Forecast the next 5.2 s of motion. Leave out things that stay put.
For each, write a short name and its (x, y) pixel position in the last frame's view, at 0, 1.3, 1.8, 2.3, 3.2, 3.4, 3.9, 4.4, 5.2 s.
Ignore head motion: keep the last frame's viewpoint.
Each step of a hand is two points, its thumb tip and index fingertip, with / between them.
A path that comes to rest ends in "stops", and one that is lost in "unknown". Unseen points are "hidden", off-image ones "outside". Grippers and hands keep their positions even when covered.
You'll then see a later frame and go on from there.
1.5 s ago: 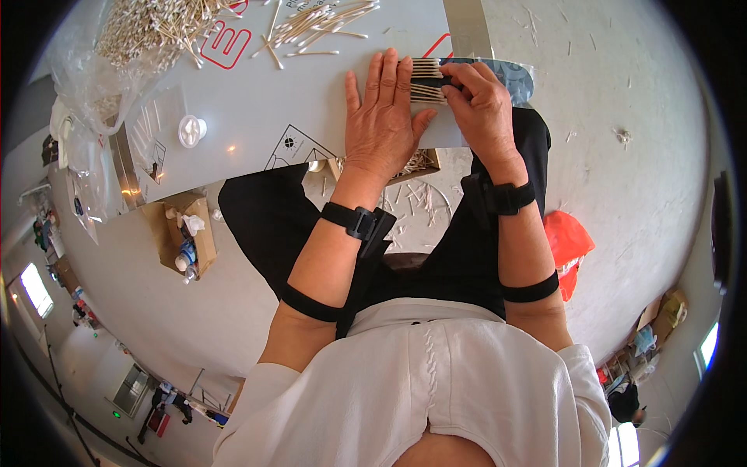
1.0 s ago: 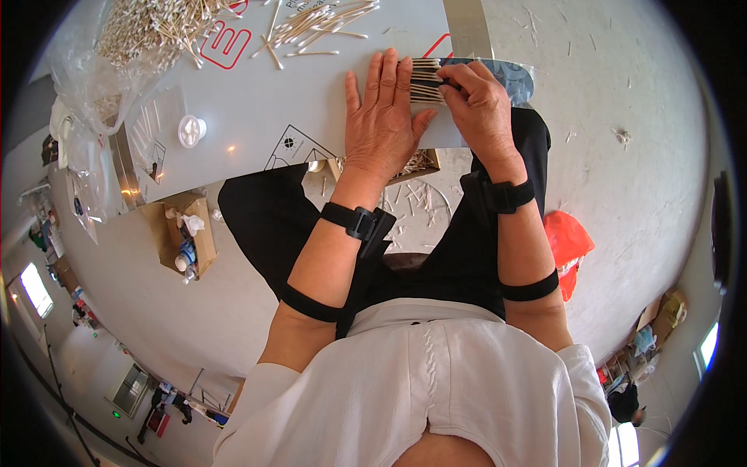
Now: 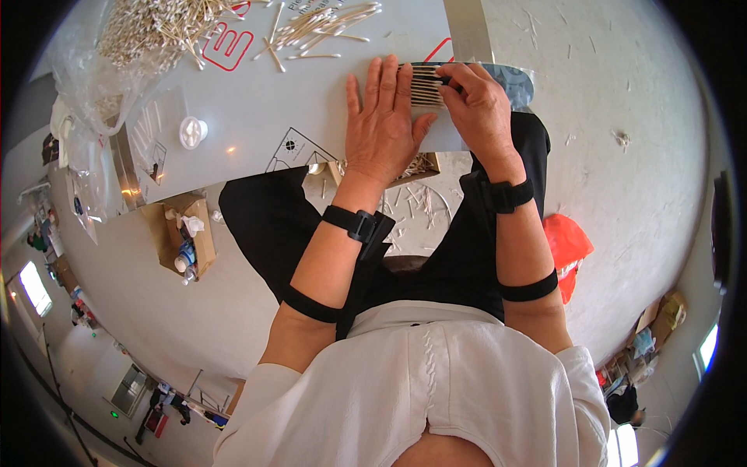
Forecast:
left hand: (431, 114)/(406, 65) (396, 49)/(400, 40) (363, 37)/(369, 15) (399, 58)/(398, 48) (401, 50)/(401, 49) (404, 59)/(407, 55) (405, 57)/(403, 37) (442, 112)/(422, 59) (427, 102)/(420, 58)
right hand: (444, 87)/(441, 71) (455, 78)/(455, 63) (464, 48)/(449, 27) (471, 44)/(451, 28) (470, 43)/(448, 29) (471, 47)/(449, 31) (462, 55)/(448, 35) (491, 58)/(468, 39) (463, 54)/(444, 40)

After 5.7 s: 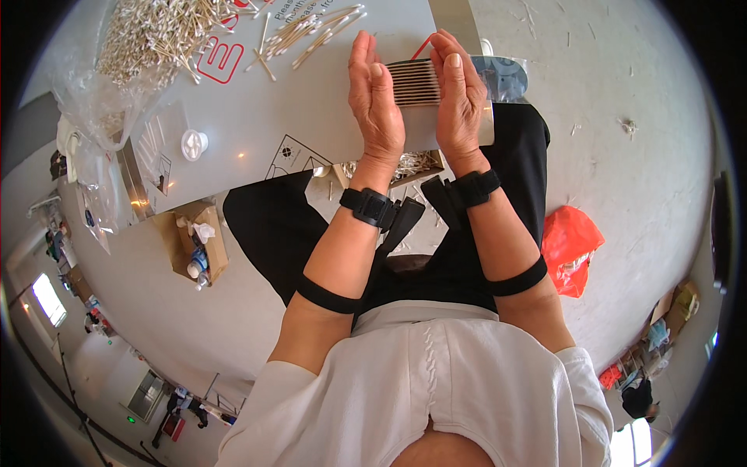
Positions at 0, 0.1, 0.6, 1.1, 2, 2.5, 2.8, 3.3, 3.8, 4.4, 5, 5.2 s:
row of wooden cotton swabs: (413, 83) (412, 83) (409, 82) (409, 82) (415, 80) (416, 83) (416, 83) (415, 84) (414, 82) (415, 81) (432, 79) (438, 78)
left hand: (372, 64)/(361, 34) (372, 65)/(362, 34) (351, 92)/(336, 66) (360, 110)/(349, 81) unknown
right hand: (454, 57)/(439, 34) (454, 56)/(438, 36) (481, 66)/(472, 55) (476, 79)/(470, 72) (446, 99)/(442, 92) (443, 102)/(442, 94) (442, 100)/(442, 93) (439, 95)/(438, 80) (438, 93)/(436, 76) (439, 98)/(436, 64) (472, 80)/(477, 77) (472, 77)/(476, 75)

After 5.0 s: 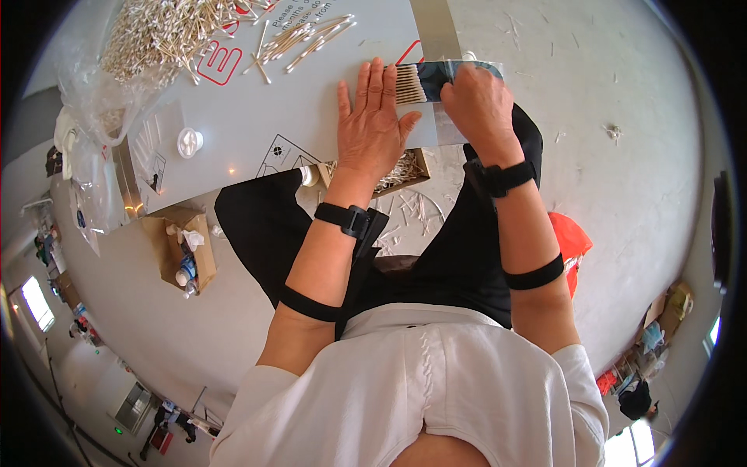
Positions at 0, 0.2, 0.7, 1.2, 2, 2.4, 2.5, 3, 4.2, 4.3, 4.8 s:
row of wooden cotton swabs: (416, 84) (421, 83) (434, 81) (440, 81) (439, 82) (444, 81) (449, 81) stops
small clear plastic bag: (481, 74) (483, 69) (466, 66) (460, 69) (490, 78) (495, 79) (498, 79) (493, 76) (494, 76) (494, 76) (486, 78)
right hand: (454, 85)/(459, 83) (454, 82)/(458, 81) (452, 80)/(460, 80) (449, 80)/(460, 80) (457, 72)/(457, 72) stops

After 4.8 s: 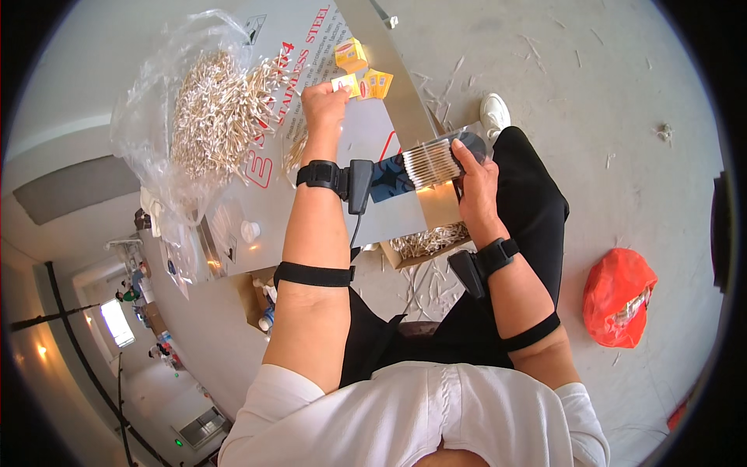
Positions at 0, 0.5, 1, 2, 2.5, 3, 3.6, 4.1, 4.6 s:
yellow paper label: (345, 86) (338, 107) (395, 162) (419, 163) (429, 160) stops
left hand: (353, 88)/(349, 87) (337, 110)/(328, 116) (390, 156)/(385, 165) (414, 162)/(408, 174) (424, 159)/(414, 174) (440, 187)/(394, 150) (442, 182)/(399, 145) (443, 182)/(399, 145) (447, 186)/(400, 149)

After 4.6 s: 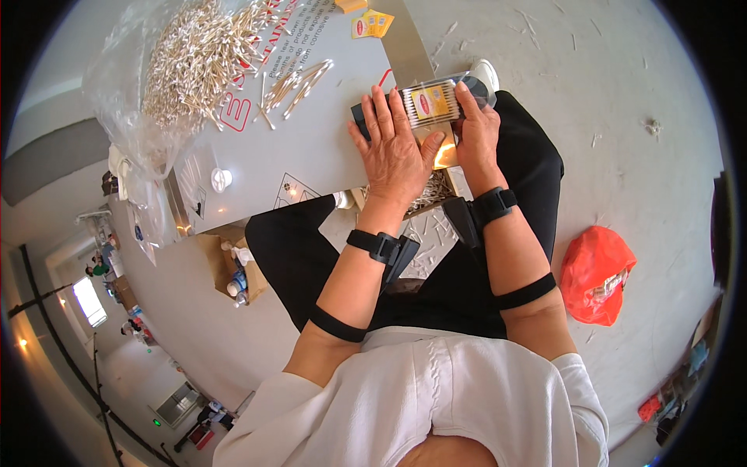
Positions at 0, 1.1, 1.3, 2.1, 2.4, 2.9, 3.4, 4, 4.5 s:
small bunch of wooden cotton swabs: (296, 89) (296, 89) (296, 89) (299, 98) (312, 118) (323, 125) (299, 81) (318, 99) (317, 120)
left hand: (439, 134)/(392, 92) (375, 155)/(343, 126) (321, 144)/(308, 133) (299, 128)/(294, 126) (308, 121)/(305, 120) (333, 139)/(319, 119) (292, 103)/(280, 94) (303, 104)/(295, 91) (304, 97)/(299, 92)
right hand: (461, 83)/(452, 93) (516, 99)/(507, 103) (423, 112)/(428, 114) (351, 75)/(343, 62) (352, 121)/(348, 114) (359, 122)/(353, 103) (338, 72)/(338, 60) (363, 77)/(364, 74) (343, 106)/(342, 104)

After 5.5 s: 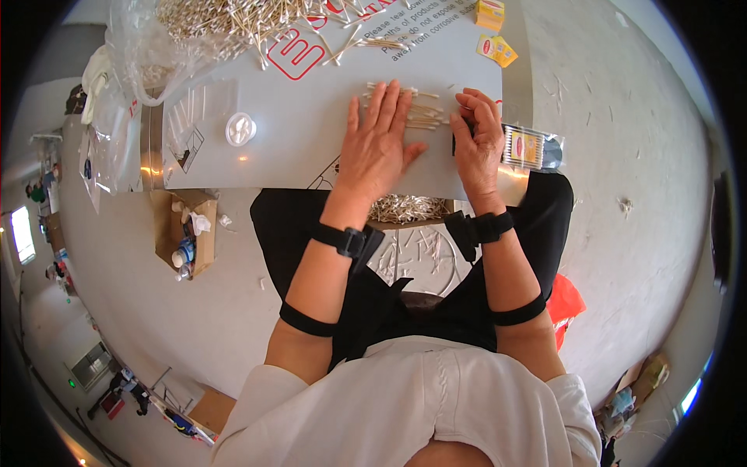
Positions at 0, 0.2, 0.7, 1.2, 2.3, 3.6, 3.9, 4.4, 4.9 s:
left hand: (421, 146)/(407, 95) (427, 159)/(401, 108) (371, 122)/(379, 114) (398, 150)/(402, 142) (427, 150)/(411, 101) (382, 101)/(388, 90) (384, 102)/(388, 96) (386, 97)/(387, 94) (388, 87)/(385, 78)
right hand: (455, 118)/(458, 100) (446, 119)/(445, 96) (447, 120)/(448, 103) (457, 109)/(448, 95) (460, 85)/(446, 70) (449, 88)/(439, 75) (432, 106)/(431, 98) (434, 102)/(440, 98) (434, 175)/(436, 168)

